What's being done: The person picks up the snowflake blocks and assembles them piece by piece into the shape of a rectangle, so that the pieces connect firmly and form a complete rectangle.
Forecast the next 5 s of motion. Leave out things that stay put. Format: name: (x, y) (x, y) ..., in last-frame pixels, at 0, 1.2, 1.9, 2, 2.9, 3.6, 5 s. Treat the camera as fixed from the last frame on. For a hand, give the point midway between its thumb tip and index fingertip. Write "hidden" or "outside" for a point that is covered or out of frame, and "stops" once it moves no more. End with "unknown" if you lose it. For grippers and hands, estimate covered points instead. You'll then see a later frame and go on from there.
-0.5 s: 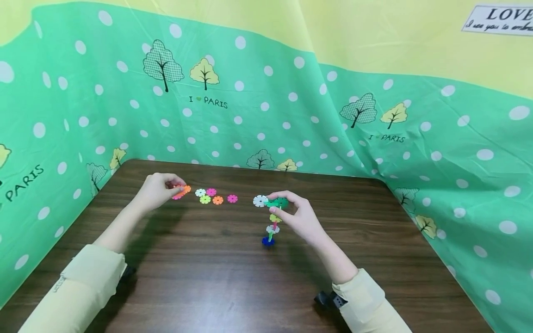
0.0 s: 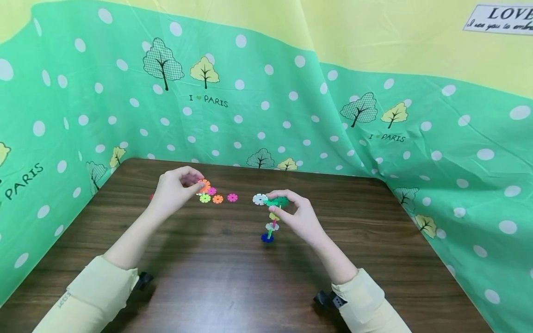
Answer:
multicolored snowflake block assembly: (274, 217) (267, 212) (276, 207) (277, 207) (277, 208) (283, 206) (282, 205)
orange snowflake block: (204, 186) (242, 197) (250, 200) (251, 200) (254, 202) (259, 200) (258, 199)
left hand: (210, 182) (248, 193) (256, 197) (257, 197) (260, 199) (260, 197) (213, 201)

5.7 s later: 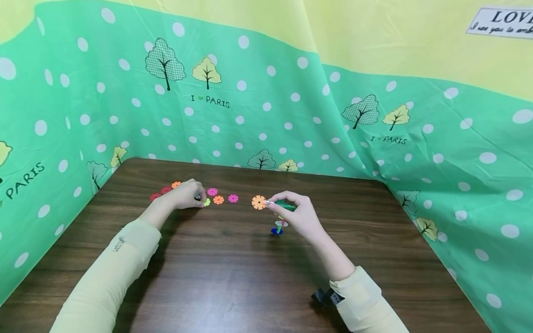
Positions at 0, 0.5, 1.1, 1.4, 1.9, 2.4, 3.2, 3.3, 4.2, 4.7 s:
multicolored snowflake block assembly: (283, 207) (284, 208) (284, 207) (284, 207) (283, 207) (281, 218) (279, 223) (280, 223) (278, 224) (275, 225)
yellow-green snowflake block: (207, 202) (206, 202) (208, 200) (213, 194) (227, 191) (240, 195) (248, 204) (250, 203) (251, 205) (251, 196)
left hand: (211, 205) (212, 205) (213, 200) (220, 194) (233, 191) (245, 195) (254, 203) (255, 204) (258, 204) (256, 195)

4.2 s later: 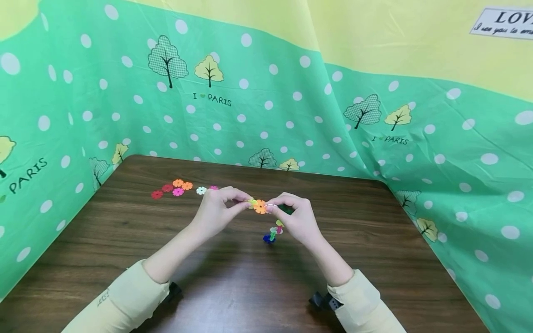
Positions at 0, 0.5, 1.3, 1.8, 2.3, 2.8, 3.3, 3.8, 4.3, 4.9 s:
multicolored snowflake block assembly: (279, 223) (275, 223) (264, 228) (261, 231) (261, 230) (260, 230) stops
orange snowflake block: (260, 206) (261, 200) (274, 201) (276, 206) (278, 208) (277, 209) stops
yellow-green snowflake block: (252, 203) (253, 194) (271, 193) (276, 198) (279, 199) (277, 200) (277, 203) stops
orange snowflake block: (219, 198) (219, 198) (219, 198) (219, 198) (219, 198) (218, 201) (217, 202) (217, 200) (222, 195) (238, 195)
left hand: (259, 203) (257, 194) (231, 188) (226, 190) (223, 198) (226, 202) (225, 204) (225, 201) (231, 193) (246, 193)
right hand: (273, 207) (273, 201) (283, 206) stops

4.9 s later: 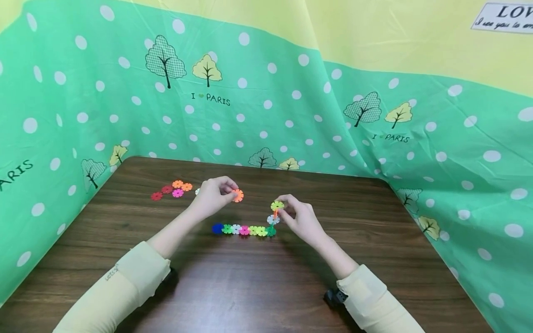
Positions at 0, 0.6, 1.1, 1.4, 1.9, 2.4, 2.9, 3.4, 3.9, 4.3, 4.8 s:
orange snowflake block: (237, 195) (256, 206) (264, 211) stops
left hand: (245, 194) (262, 203) (271, 208) (272, 210) (274, 210) (274, 212) (259, 194) (247, 197) (242, 198) (243, 201) (239, 204)

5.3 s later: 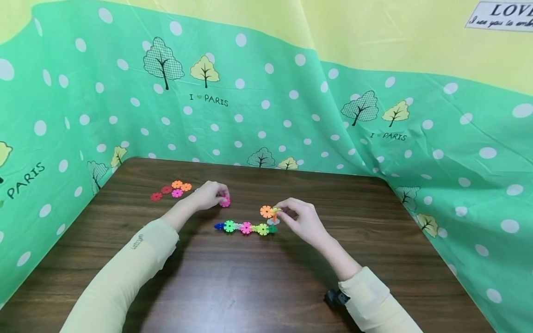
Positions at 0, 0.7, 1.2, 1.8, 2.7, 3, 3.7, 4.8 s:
pink snowflake block: (225, 202) (235, 195) (244, 202) (253, 208) (255, 210) (256, 211) (258, 211) (264, 211)
left hand: (235, 201) (244, 194) (252, 201) (261, 208) (262, 212) (263, 213) (264, 213) (226, 189)

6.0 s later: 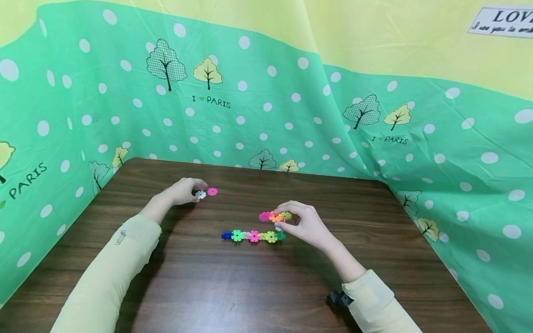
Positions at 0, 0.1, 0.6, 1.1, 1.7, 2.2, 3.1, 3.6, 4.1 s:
white snowflake block: (201, 194) (201, 196) (200, 199) (205, 196) (215, 196) (229, 199) (248, 210) (253, 215) (255, 216)
left hand: (210, 194) (210, 195) (209, 200) (213, 196) (223, 195) (237, 198) (256, 208) (261, 213) (263, 214)

